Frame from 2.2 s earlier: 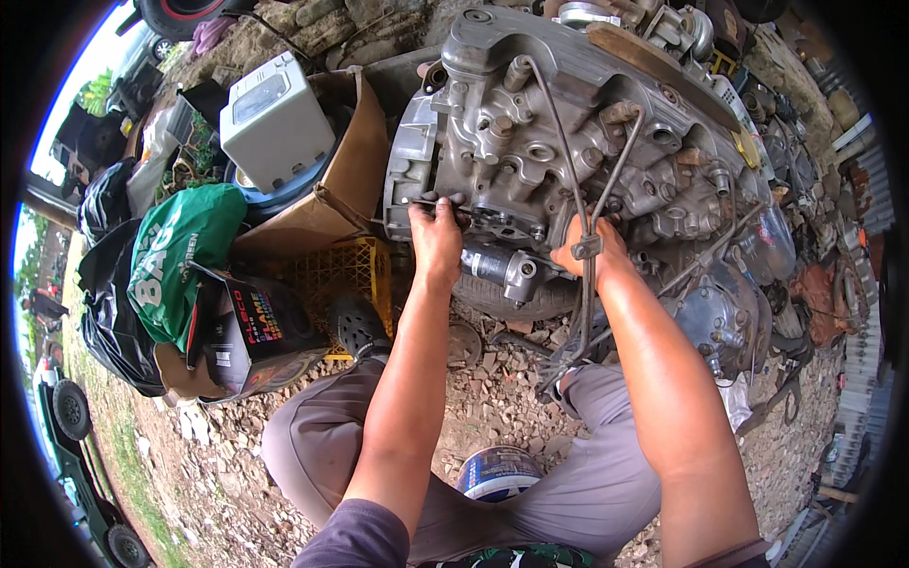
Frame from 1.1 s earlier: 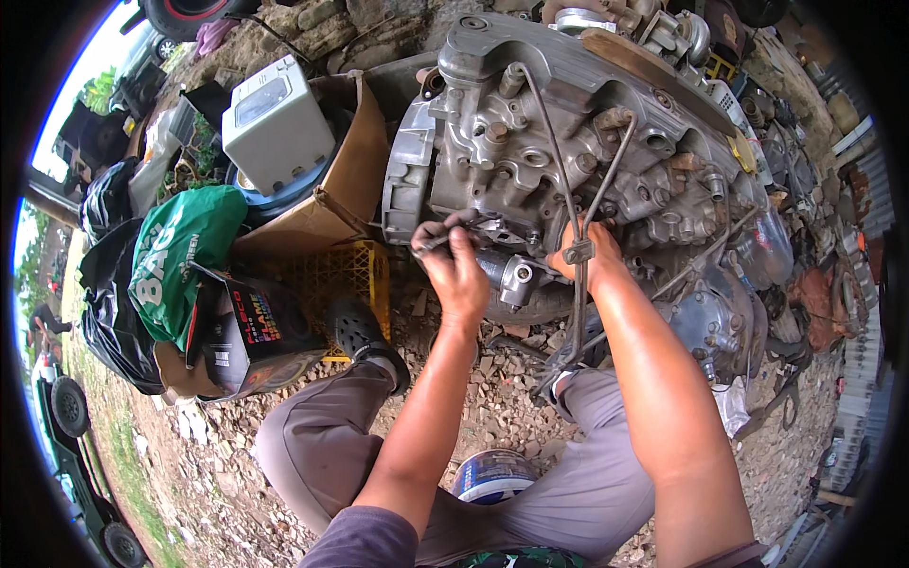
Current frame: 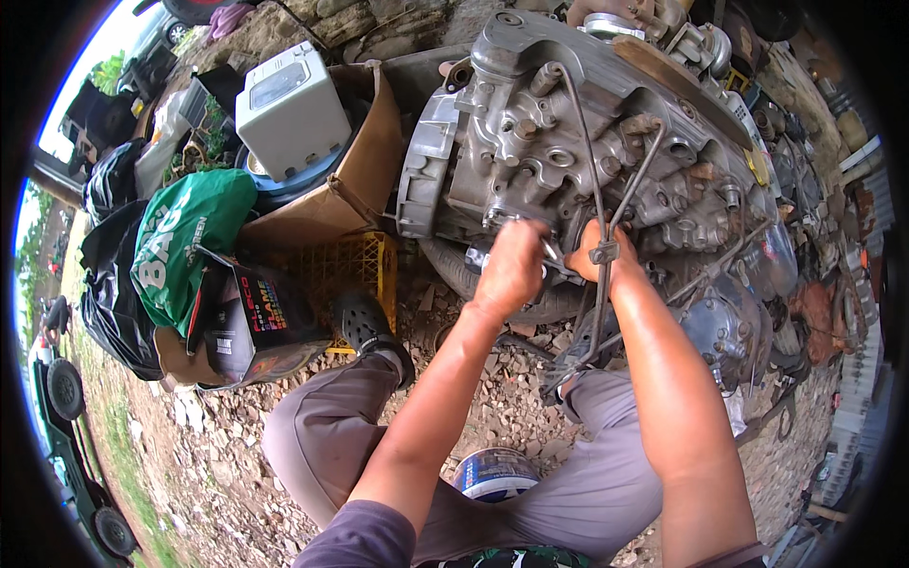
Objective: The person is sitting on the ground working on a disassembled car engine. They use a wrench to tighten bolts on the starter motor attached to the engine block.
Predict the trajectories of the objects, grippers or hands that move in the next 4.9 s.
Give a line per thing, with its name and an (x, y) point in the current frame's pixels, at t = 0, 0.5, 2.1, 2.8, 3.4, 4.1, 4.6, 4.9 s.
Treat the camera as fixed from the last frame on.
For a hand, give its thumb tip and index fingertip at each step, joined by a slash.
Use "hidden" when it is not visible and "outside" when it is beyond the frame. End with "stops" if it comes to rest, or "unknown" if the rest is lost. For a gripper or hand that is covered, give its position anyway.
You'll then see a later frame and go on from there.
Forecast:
metal wrench: (523, 236) (478, 247) (469, 237) (528, 252) stops
left hand: (532, 245)/(537, 231) (495, 237)/(484, 227) (474, 224)/(482, 224) (549, 238)/(557, 253) stops
right hand: (569, 257)/(589, 237) (568, 259)/(592, 235) (576, 256)/(593, 244) (582, 255)/(604, 237) (582, 254)/(605, 237) (581, 254)/(605, 235) (584, 252)/(606, 235) (589, 252)/(605, 239)

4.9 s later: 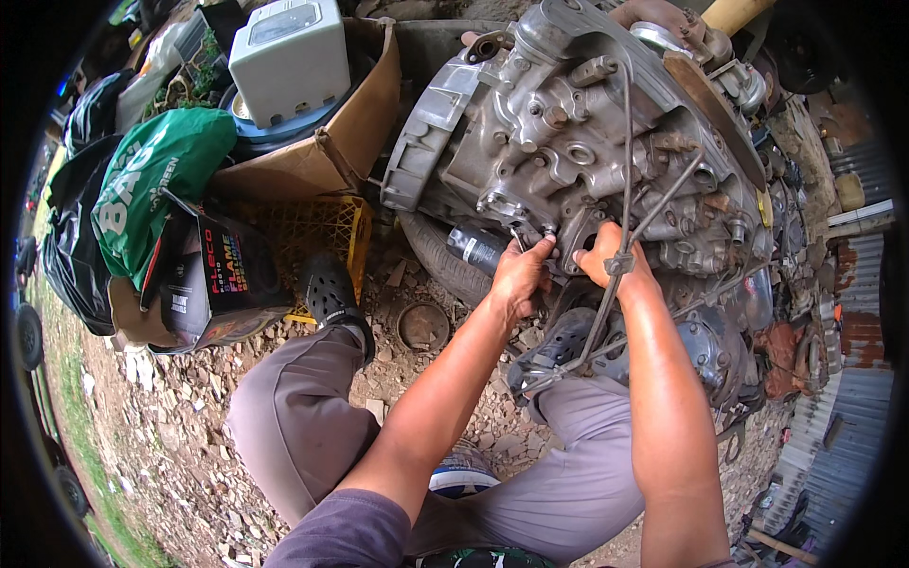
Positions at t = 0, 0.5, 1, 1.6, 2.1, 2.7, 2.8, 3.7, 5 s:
metal wrench: (520, 241) (520, 240) (520, 240) (521, 240) (520, 239) (520, 240) (520, 239) (521, 238) (481, 208)
left hand: (546, 232)/(549, 245) (546, 234)/(550, 248) (544, 233)/(548, 247) (545, 233)/(550, 250) (545, 232)/(550, 249) (544, 231)/(549, 247) (547, 233)/(550, 249) (549, 232)/(548, 248) (491, 207)/(495, 203)

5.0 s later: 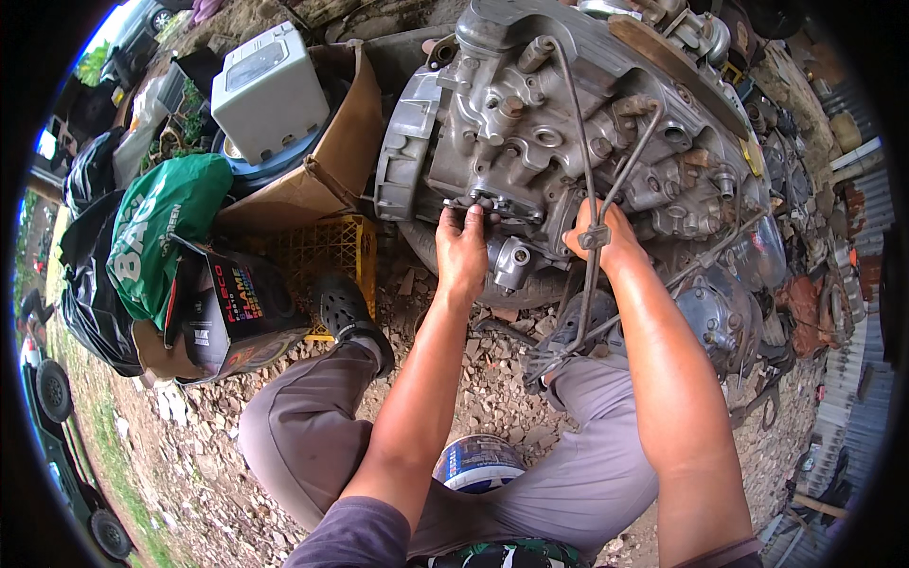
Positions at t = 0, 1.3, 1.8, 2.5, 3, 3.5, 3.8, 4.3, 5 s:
metal wrench: (469, 207) (530, 219) (467, 208) (483, 191) (498, 192) (417, 208) (430, 209) (441, 183) (430, 207)
left hand: (477, 205)/(481, 200) (564, 236)/(558, 217) (462, 202)/(472, 204) (494, 188)/(486, 192) (519, 199)/(505, 200) (388, 206)/(401, 204) (402, 203)/(411, 201) (431, 169)/(431, 174) (404, 202)/(415, 202)
right hand: (570, 231)/(584, 222) (582, 233)/(588, 225) (569, 235)/(589, 220) (575, 234)/(592, 219) (587, 234)/(605, 218) stops

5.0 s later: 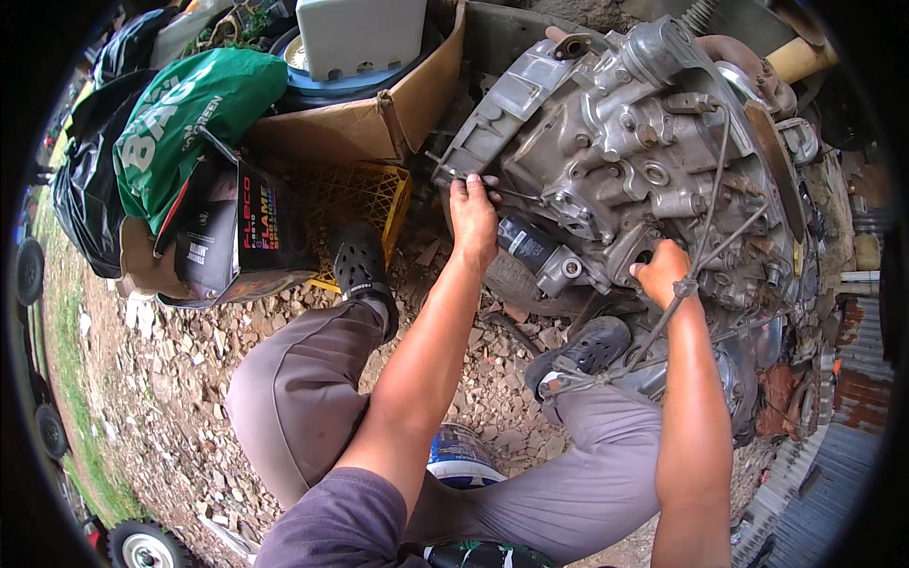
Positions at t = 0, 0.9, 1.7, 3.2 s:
metal wrench: (496, 187) (497, 191) (505, 186) (521, 218)
left hand: (471, 173)/(481, 177) (482, 175)/(490, 181) (481, 172)/(489, 173) (503, 208)/(513, 209)

